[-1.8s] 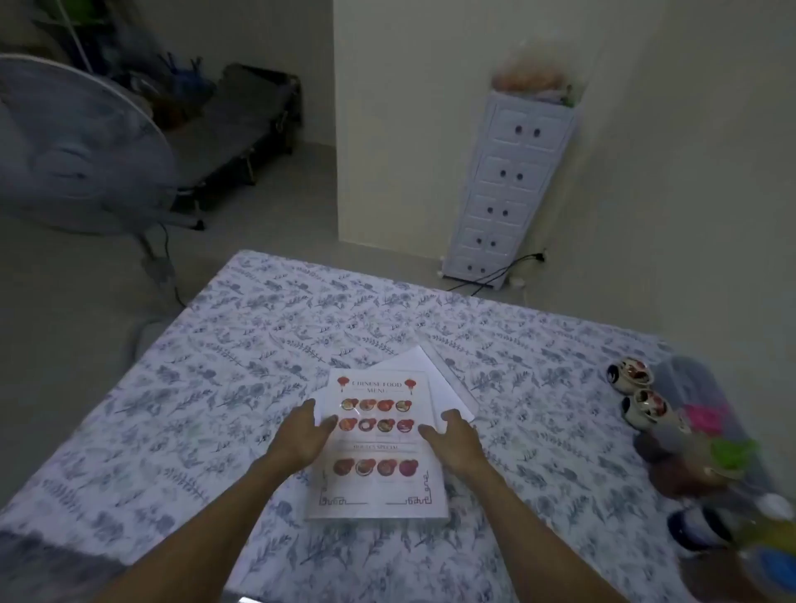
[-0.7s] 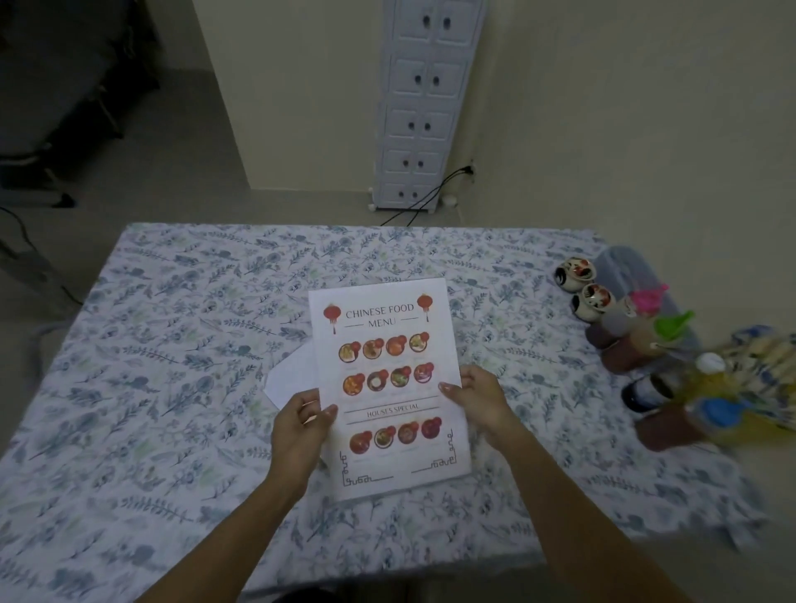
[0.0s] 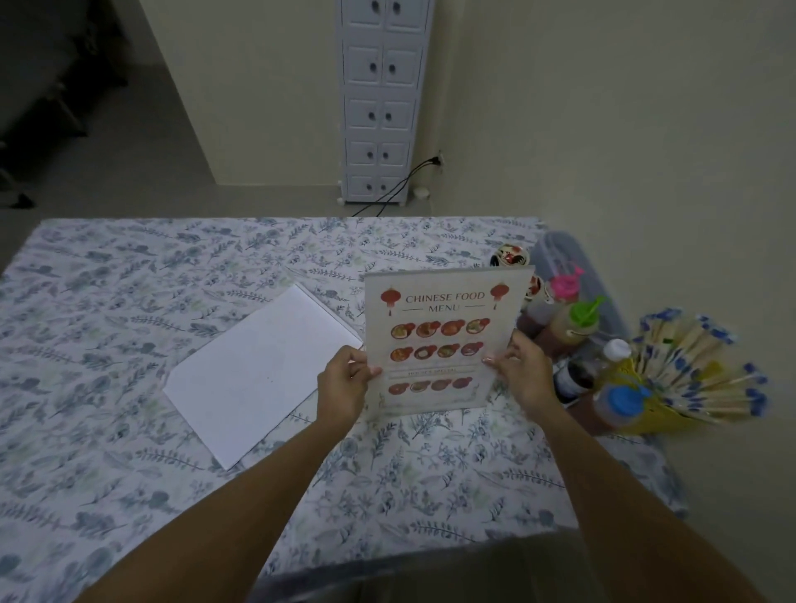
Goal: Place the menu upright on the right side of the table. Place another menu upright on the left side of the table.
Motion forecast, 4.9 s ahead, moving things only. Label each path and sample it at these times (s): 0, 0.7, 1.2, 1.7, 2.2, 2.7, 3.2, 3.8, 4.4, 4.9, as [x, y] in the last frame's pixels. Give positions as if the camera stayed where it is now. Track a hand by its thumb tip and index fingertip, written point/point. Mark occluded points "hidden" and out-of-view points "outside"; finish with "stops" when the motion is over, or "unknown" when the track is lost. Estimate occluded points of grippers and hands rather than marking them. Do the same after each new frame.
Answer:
Thai food menu in clear stand: [261, 369] [261, 369] [261, 369] [261, 369] [339, 383] [304, 385] [295, 333] [242, 341] [205, 357] [172, 362]
left hand: [373, 367]/[366, 369] [377, 371]/[368, 352] [297, 409]/[309, 354] [184, 381]/[190, 339] [206, 361]/[211, 334] [166, 356]/[184, 337] [136, 318]/[156, 299] [96, 348]/[108, 347] [90, 374]/[100, 369] [119, 420]/[85, 384]
right hand: [486, 361]/[491, 340] [479, 371]/[500, 362] [388, 428]/[431, 402] [240, 417]/[287, 393] [236, 409]/[289, 398] [280, 411]/[283, 372] [273, 335]/[265, 325] [251, 327]/[253, 337] [239, 341]/[250, 356] [235, 405]/[278, 356]

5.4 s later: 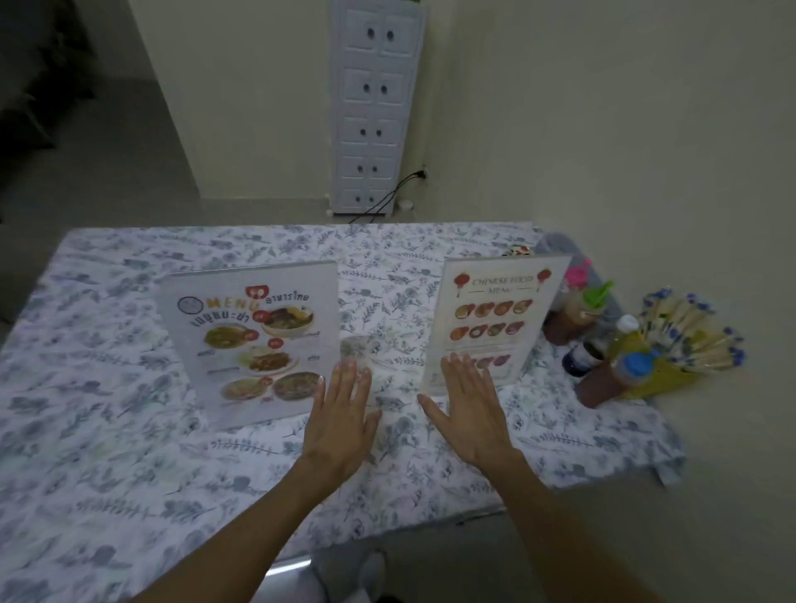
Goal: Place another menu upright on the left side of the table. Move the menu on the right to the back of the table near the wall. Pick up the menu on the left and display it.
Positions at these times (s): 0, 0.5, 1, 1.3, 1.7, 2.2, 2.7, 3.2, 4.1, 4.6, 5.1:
Chinese food menu in clear stand: [488, 327] [488, 327] [487, 326] [482, 320] [495, 222] [518, 159] [512, 188] stops
left hand: [382, 403]/[362, 358] [458, 365]/[418, 333] [445, 340]/[433, 342] [435, 327]/[426, 333] [452, 222]/[448, 219] [484, 170]/[486, 166] [481, 198]/[483, 195] [481, 201]/[477, 205] [501, 220]/[475, 204] [464, 317]/[433, 289] [301, 442]/[272, 408]
right hand: [423, 394]/[446, 355] [521, 361]/[542, 333] [524, 337]/[528, 332] [525, 327]/[523, 322] [533, 236]/[532, 233] [547, 173]/[548, 170] [536, 204]/[537, 198] [536, 207]/[535, 205] [537, 224]/[548, 211] [505, 311]/[526, 282] [380, 426]/[394, 380]

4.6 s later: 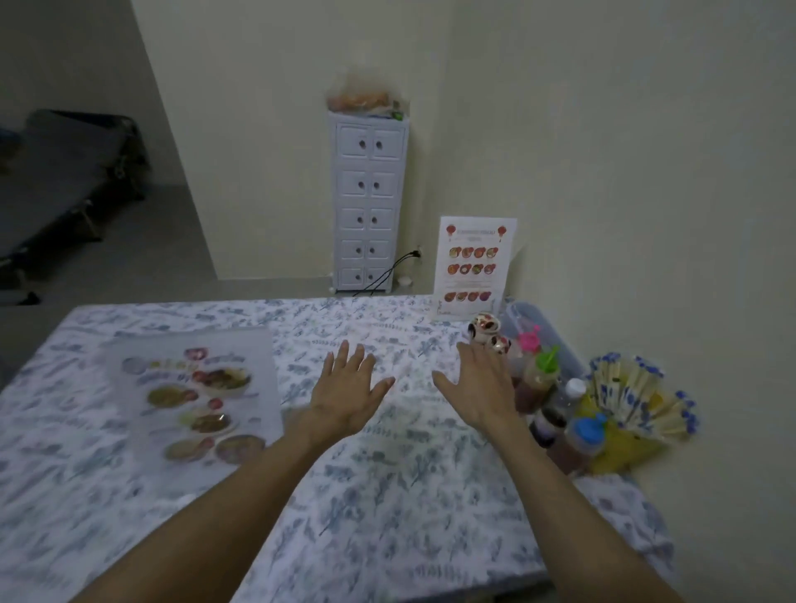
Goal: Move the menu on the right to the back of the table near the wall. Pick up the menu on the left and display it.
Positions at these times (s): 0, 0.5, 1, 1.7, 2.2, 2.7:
Thai food menu in clear stand: [204, 414] [204, 414] [211, 410] [200, 390] [100, 292] [106, 273]
left hand: [389, 375]/[370, 350] [209, 497]/[196, 464] [143, 426]/[108, 420] [129, 405]/[123, 408] [42, 303]/[31, 301] [54, 281]/[48, 280]
right hand: [434, 370]/[460, 344] [290, 482]/[315, 437] [250, 411]/[275, 390] [236, 384]/[244, 386] [132, 284]/[149, 292] [138, 271]/[131, 270]

